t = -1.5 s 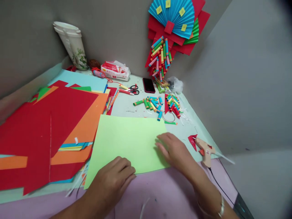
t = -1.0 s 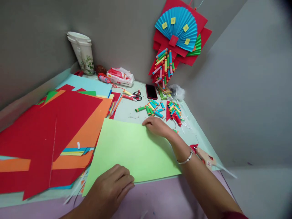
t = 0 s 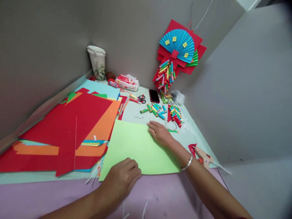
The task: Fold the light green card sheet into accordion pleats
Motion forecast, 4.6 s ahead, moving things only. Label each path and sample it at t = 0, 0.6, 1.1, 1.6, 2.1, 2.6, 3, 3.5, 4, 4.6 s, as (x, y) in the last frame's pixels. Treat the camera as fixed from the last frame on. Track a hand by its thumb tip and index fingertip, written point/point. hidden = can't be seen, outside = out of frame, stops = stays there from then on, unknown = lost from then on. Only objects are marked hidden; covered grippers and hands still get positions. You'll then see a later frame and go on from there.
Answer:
light green card sheet: (139, 148) (140, 142) (146, 144) (146, 144) (145, 143) stops
left hand: (139, 171)/(138, 178) (141, 168)/(142, 171) (143, 168)/(143, 173) (144, 168)/(143, 171) (143, 166)/(141, 171) (145, 166)/(141, 171) (146, 167)/(141, 171) (147, 166)/(141, 171) stops
right hand: (153, 126)/(151, 121) (151, 169)/(148, 169) (155, 170)/(153, 172) (158, 170)/(157, 172) (170, 168)/(169, 170) (175, 167)/(175, 170) (176, 168)/(177, 171) (176, 166)/(179, 171) stops

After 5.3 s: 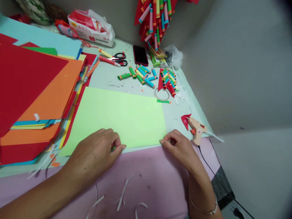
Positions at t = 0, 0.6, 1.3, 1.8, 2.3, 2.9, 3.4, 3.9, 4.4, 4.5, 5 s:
left hand: (122, 145)/(115, 150) (121, 149)/(121, 155) (122, 146)/(119, 152) (122, 145)/(119, 151) (123, 145)/(118, 151) (123, 145)/(118, 150) (123, 144)/(118, 150) (123, 146)/(120, 150) (122, 146)/(121, 152) (123, 146)/(120, 151) (123, 143)/(119, 149)

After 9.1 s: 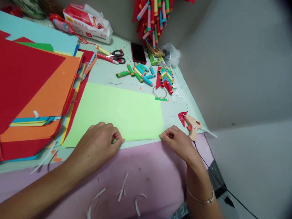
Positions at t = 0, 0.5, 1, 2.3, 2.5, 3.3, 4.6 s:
left hand: (121, 138)/(118, 144) (121, 138)/(118, 144) (121, 138)/(117, 144) (121, 138)/(118, 144) (121, 138)/(118, 144) (121, 138)/(117, 144) (115, 141)/(109, 146)
right hand: (163, 136)/(166, 141) (165, 135)/(166, 141) (164, 135)/(167, 141) (164, 135)/(165, 139) (164, 136)/(165, 139) (165, 139)/(158, 139) (164, 151)/(157, 139)

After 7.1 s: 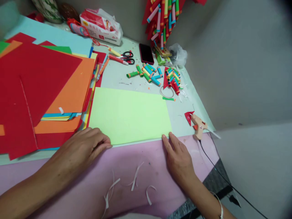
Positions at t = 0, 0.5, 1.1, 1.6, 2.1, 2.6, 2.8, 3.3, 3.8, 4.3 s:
right hand: (173, 149)/(164, 138) (173, 149)/(164, 137) (170, 149)/(163, 136) (170, 151)/(161, 138) (167, 151)/(159, 138) (166, 152)/(158, 139) (166, 152)/(157, 139) (164, 154)/(155, 139) stops

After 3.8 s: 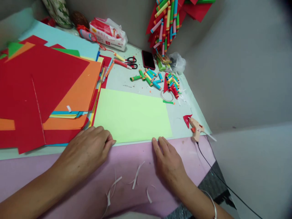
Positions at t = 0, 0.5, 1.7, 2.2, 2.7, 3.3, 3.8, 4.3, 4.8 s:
left hand: (112, 140)/(108, 148) (112, 140)/(107, 148) (110, 141)/(106, 148) (108, 141)/(104, 149) (107, 142)/(103, 150) (105, 142)/(100, 150) (102, 144)/(100, 152) (95, 144)/(96, 155) (92, 147)/(91, 152)
right hand: (162, 154)/(153, 140) (163, 155)/(154, 141) (158, 154)/(149, 142) (158, 154)/(147, 143) (155, 156)/(144, 143) (155, 156)/(143, 142) (154, 156)/(143, 143) (153, 155)/(139, 143) (154, 157)/(138, 144)

